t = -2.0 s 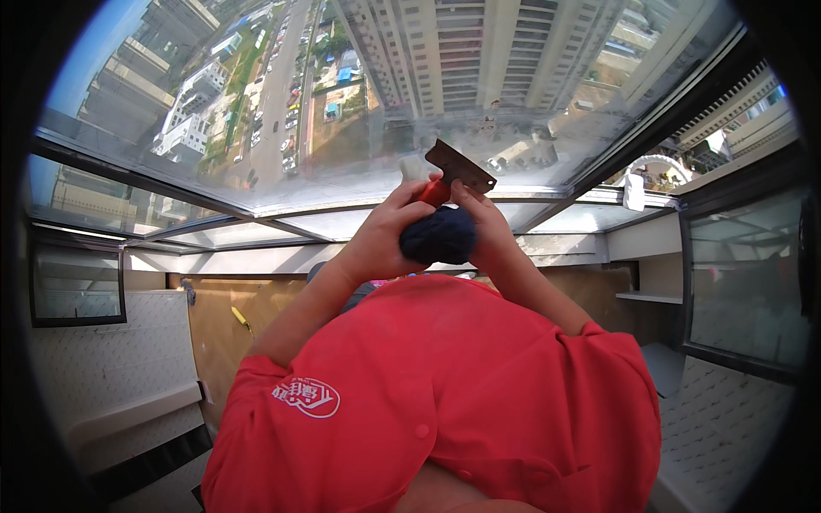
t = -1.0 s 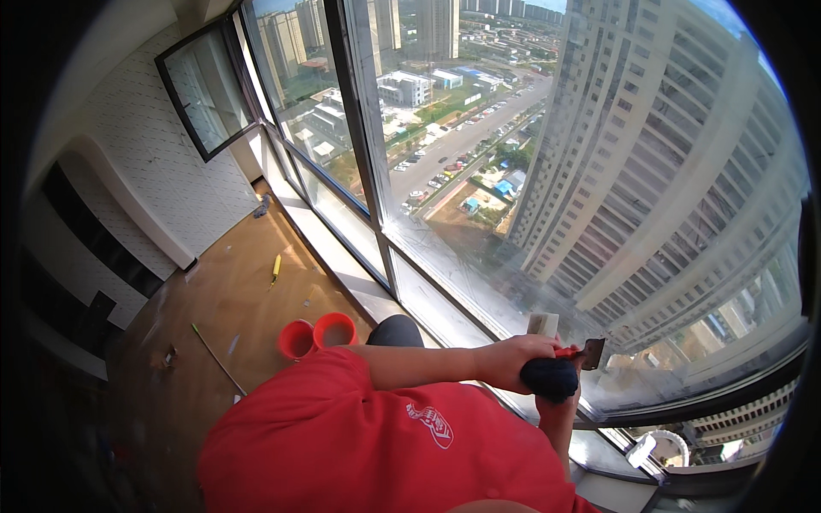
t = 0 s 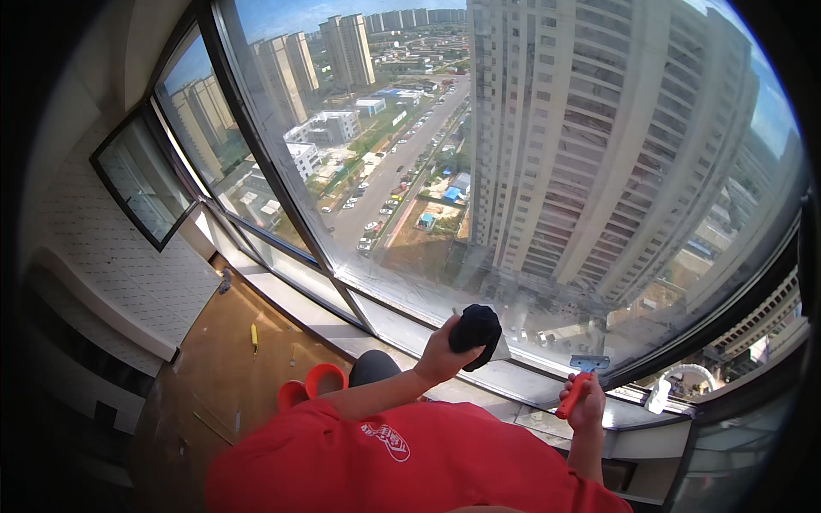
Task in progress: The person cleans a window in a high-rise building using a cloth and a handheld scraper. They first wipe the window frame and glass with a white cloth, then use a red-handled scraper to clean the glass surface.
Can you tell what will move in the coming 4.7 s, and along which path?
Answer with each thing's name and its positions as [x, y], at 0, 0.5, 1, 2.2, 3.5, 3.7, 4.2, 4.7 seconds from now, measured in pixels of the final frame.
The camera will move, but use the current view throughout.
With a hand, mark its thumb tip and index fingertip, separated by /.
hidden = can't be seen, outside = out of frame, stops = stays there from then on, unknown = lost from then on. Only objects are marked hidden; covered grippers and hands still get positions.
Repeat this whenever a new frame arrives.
red-handled scraper: [581, 382] [701, 351] [717, 315] [599, 294] [472, 287] [484, 282] [421, 251] [332, 263]
dark navy cloth: [476, 333] [456, 331] [449, 330] [488, 347] [489, 337] [491, 343] [438, 325] [356, 304]
folded white cloth: [500, 349] [484, 342] [478, 340] [512, 360] hidden hidden [581, 258] hidden
left hand: [482, 347]/[474, 324] [459, 341]/[456, 313] [454, 338]/[452, 312] [489, 365]/[496, 330] [492, 360]/[499, 324] [491, 370]/[504, 331] [443, 352]/[459, 311] [361, 321]/[358, 300]
right hand: [586, 380]/[583, 373] [711, 341]/[714, 335] [731, 305]/[733, 303] [589, 306]/[615, 284] [511, 327]/[510, 304] [497, 346]/[505, 299] [598, 271]/[600, 241] unknown

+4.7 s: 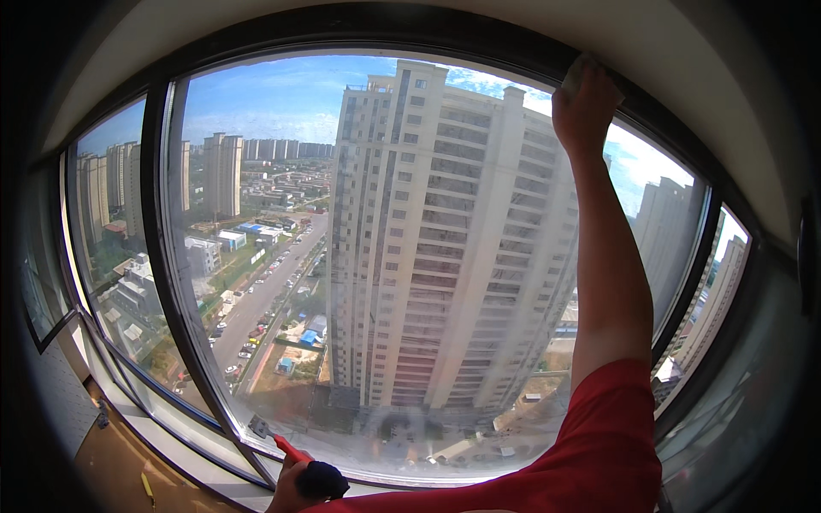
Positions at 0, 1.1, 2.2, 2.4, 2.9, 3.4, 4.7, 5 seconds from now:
red-handled scraper: [281, 442] [250, 437] [231, 418] [229, 413] [196, 436] [194, 437] [191, 459] [181, 454]
dark navy cloth: [322, 481] [280, 466] [254, 456] [254, 450] [226, 462] [224, 463] [222, 485] [209, 478]
folded white cloth: [590, 80] [433, 21] [468, 28] [285, 17] [201, 59] [217, 50] [275, 41] [219, 54]
left hand: [332, 496]/[323, 476] [286, 471]/[284, 467] [265, 473]/[258, 449] [264, 466]/[255, 443] [233, 474]/[229, 457] [235, 478]/[220, 456] [231, 498]/[220, 479] [222, 488]/[211, 467]
right hand: [557, 87]/[578, 61] [403, 37]/[419, 2] [433, 40]/[444, 11] [278, 34]/[282, 6] [199, 68]/[196, 49] [222, 54]/[211, 43] [292, 46]/[268, 42] [235, 49]/[218, 38]

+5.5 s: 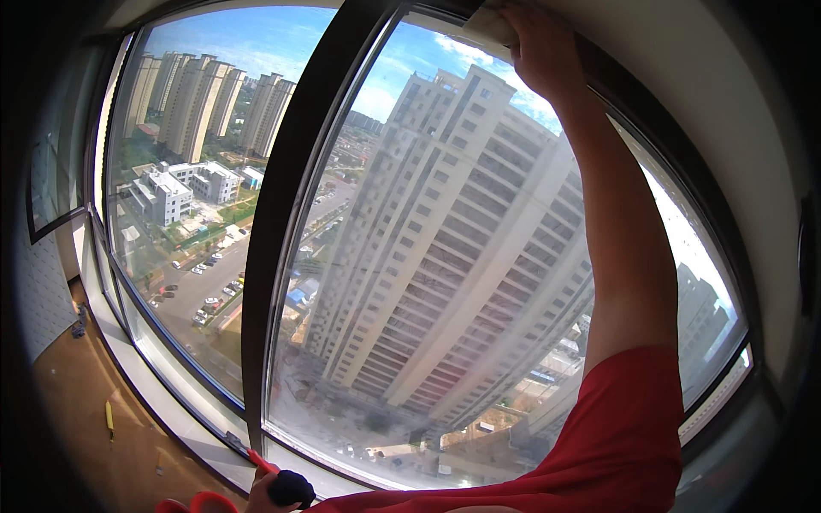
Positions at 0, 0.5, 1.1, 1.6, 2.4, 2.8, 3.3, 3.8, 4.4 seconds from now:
red-handled scraper: [255, 458] [260, 454] [231, 453] [221, 454] [222, 476] [210, 483] [211, 480] [207, 487] [202, 510]
dark navy cloth: [291, 489] [297, 487] [271, 484] [262, 484] [264, 500] [255, 508] [256, 508] outside outside
folded white cloth: [491, 23] [458, 19] [495, 24] [467, 9] [313, 100] [350, 11] [279, 286] [286, 225] [314, 132]
left hand: [306, 500]/[295, 477] [310, 506]/[296, 481] [282, 498]/[266, 472] [277, 496]/[260, 470] [280, 512]/[259, 493] outside/[251, 499] outside/[251, 500] outside/[243, 503] outside
right hand: [520, 35]/[512, 11] [494, 29]/[486, 7] [526, 41]/[512, 15] [489, 21]/outside [298, 124]/[300, 98] [345, 18]/[354, 2] [281, 296]/[266, 278] [282, 240]/[273, 221] [292, 169]/[292, 146]

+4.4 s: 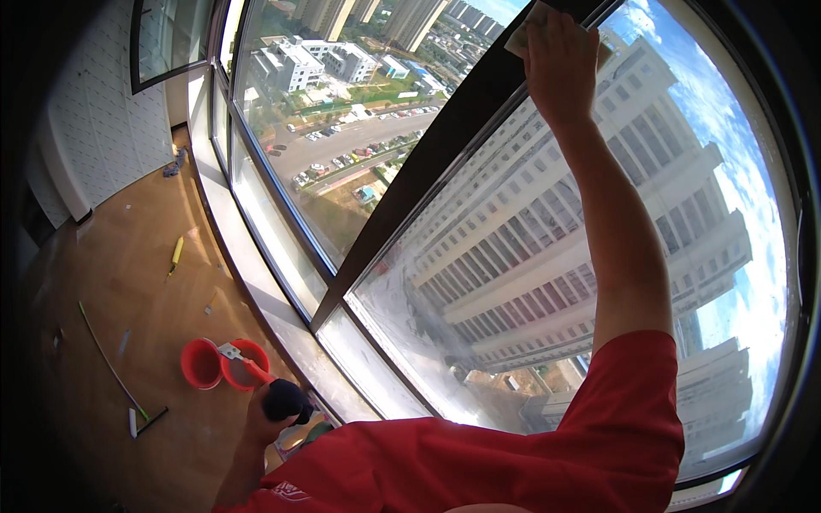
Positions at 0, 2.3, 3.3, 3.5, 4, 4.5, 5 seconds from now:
red-handled scraper: [251, 368] [284, 378] [246, 435] [248, 433] [291, 387] [328, 357] [333, 343]
dark navy cloth: [286, 401] [310, 413] [273, 462] [275, 460] [313, 416] [348, 392] [348, 377]
folded white cloth: [545, 36] hidden [354, 291] [348, 294] [456, 214] [701, 74] [759, 382]
left hand: [298, 417]/[283, 388] [319, 428]/[309, 400] [284, 474]/[268, 452] [287, 472]/[269, 451] [323, 433]/[315, 406] [352, 407]/[352, 381] [350, 391]/[351, 361]
right hand: [510, 59]/[518, 38] [463, 134]/[468, 121] [352, 309]/[347, 294] [350, 314]/[344, 301] [442, 239]/[446, 231] [689, 76]/[703, 49] [761, 377]/[765, 378]

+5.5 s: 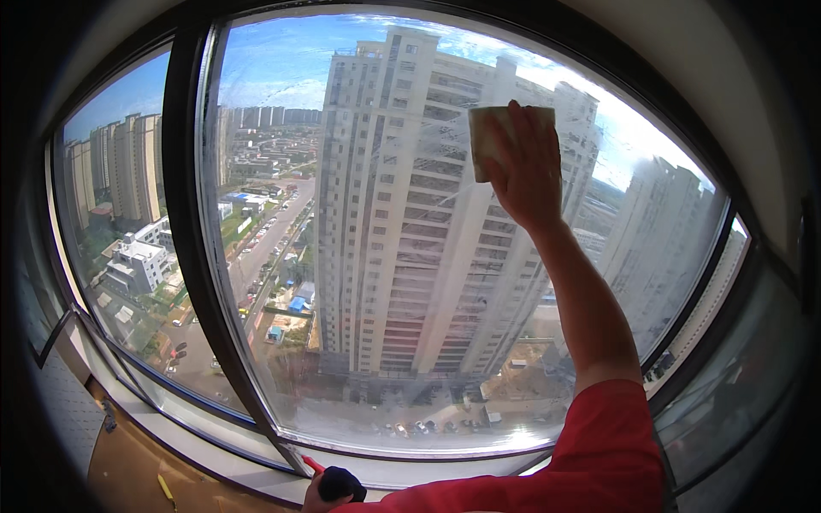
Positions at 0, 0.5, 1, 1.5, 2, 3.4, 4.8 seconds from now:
red-handled scraper: [309, 462] [339, 446] [379, 480] [423, 456] [434, 463] [405, 476] [407, 503]
dark navy cloth: [340, 485] [363, 475] [399, 484] [438, 487] [446, 494] [417, 507] outside
folded white cloth: [508, 141] [526, 209] [724, 199] [609, 326] [633, 305] hidden [522, 469]
left hand: [353, 494]/[343, 476] [371, 483]/[361, 462] [430, 488]/[424, 474] [441, 497]/[436, 481] [451, 503]/[451, 493] outside/[418, 504] outside
right hand: [494, 157]/[492, 118] [514, 241]/[507, 216] [720, 197]/[724, 191] [600, 334]/[609, 315] [624, 315]/[634, 302] unknown

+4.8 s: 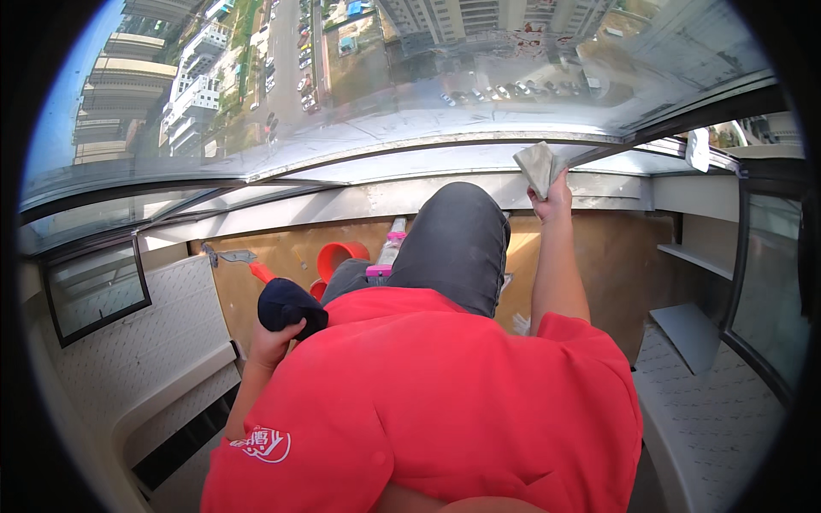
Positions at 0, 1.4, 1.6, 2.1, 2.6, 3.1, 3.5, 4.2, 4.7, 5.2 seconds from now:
red-handled scraper: [258, 268] [370, 201] [409, 176] [445, 174] [346, 176] [441, 121] [350, 180] [378, 159] [298, 174] [200, 119]
dark navy cloth: [290, 307] [399, 273] [382, 269] [368, 224] [345, 241] [337, 219] [313, 242] [298, 245] [293, 250] [247, 222]
left hand: [305, 324]/[293, 294] [391, 306]/[399, 263] [386, 300]/[387, 250] [337, 229]/[347, 203] [358, 270]/[350, 225] [239, 209]/[274, 188] [236, 278]/[269, 199] [253, 256]/[257, 219] [277, 264]/[277, 234] [271, 263]/[284, 242]
right hand: [566, 166]/[546, 163] [375, 224]/[360, 221] [392, 199]/[391, 186] [403, 219]/[424, 189] [339, 241]/[334, 193] [402, 188]/[408, 129] [334, 241]/[329, 185] [334, 208]/[350, 175] [283, 229]/[289, 202] [202, 161]/[210, 121]

